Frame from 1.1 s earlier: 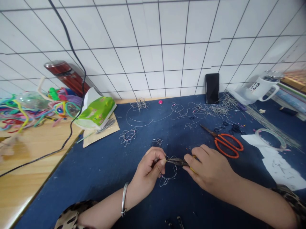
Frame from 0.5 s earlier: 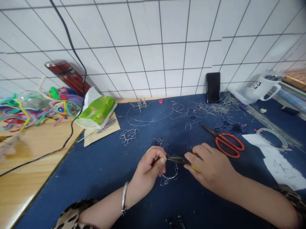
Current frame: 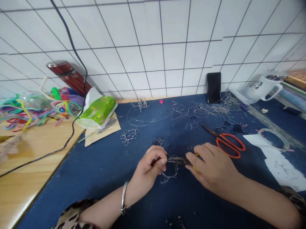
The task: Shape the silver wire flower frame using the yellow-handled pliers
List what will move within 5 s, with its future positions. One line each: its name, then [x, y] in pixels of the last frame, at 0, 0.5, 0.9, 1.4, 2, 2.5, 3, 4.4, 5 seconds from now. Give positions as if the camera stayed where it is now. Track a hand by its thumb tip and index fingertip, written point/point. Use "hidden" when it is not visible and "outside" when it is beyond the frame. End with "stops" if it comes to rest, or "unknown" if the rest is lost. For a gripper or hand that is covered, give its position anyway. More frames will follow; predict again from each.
silver wire flower frame: [169, 169] [167, 171] [167, 171] [169, 168] [167, 168] [165, 167] [164, 167] [163, 164] [162, 164]
left hand: [166, 159]/[166, 165] [166, 157]/[165, 160] [166, 158]/[166, 163] [165, 161]/[168, 169] [165, 159]/[165, 152] [168, 162]/[168, 161] [168, 164]/[168, 161] [164, 162]/[164, 165] [163, 163]/[162, 167]
right hand: [190, 165]/[187, 156] [192, 164]/[189, 156] [191, 166]/[189, 159] [192, 168]/[190, 162] [188, 167]/[186, 160] [186, 167]/[186, 165] [186, 170]/[184, 166] [187, 170]/[185, 163] [187, 168]/[185, 165]

